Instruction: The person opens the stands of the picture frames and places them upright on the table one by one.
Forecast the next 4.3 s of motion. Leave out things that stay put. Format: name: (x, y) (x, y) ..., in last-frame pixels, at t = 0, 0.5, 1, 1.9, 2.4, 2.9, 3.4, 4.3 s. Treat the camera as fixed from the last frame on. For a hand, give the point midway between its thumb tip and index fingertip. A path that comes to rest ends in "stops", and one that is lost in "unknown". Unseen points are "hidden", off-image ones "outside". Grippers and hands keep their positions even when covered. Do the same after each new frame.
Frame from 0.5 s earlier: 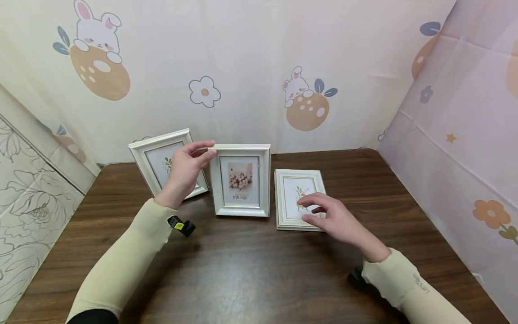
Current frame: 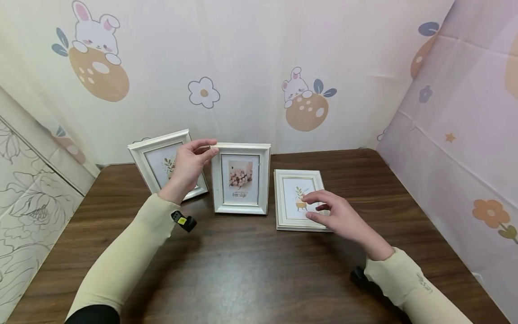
left hand: (224, 145) (224, 145) (216, 143) (224, 183) (233, 214) (231, 223) (230, 224) (228, 226)
right hand: (312, 209) (314, 208) (320, 203) (331, 185) (327, 175) (324, 173) (328, 171) (325, 176)

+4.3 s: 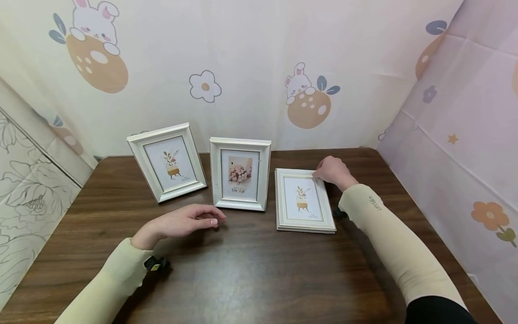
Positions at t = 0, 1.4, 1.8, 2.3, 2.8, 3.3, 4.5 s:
white picture frame with potted plant print: (303, 199) (309, 196) (311, 197) (312, 195) (313, 194) (315, 195) (319, 200)
left hand: (227, 222) (208, 204) (200, 200) (198, 199) (198, 199) (195, 192) (221, 202)
right hand: (325, 175) (337, 166) (340, 165) (342, 161) (343, 160) (347, 162) (360, 162)

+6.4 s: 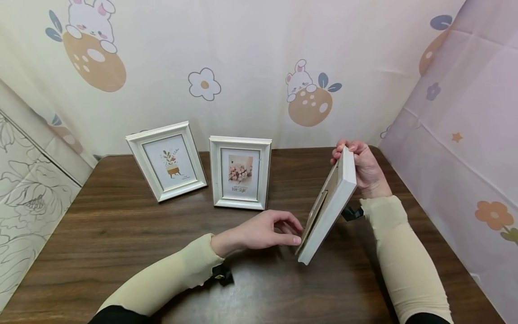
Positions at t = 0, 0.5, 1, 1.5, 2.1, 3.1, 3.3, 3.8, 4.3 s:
white picture frame with potted plant print: (327, 205) (331, 206) (333, 209) (336, 213) (339, 210) (335, 191) (332, 185) (328, 174) hidden
left hand: (309, 237) (312, 244) (305, 238) (299, 234) (291, 229) (247, 216) (239, 214) (226, 208) (224, 207)
right hand: (357, 153) (358, 152) (359, 155) (360, 159) (369, 158) (376, 154) (375, 150) (372, 145) unknown

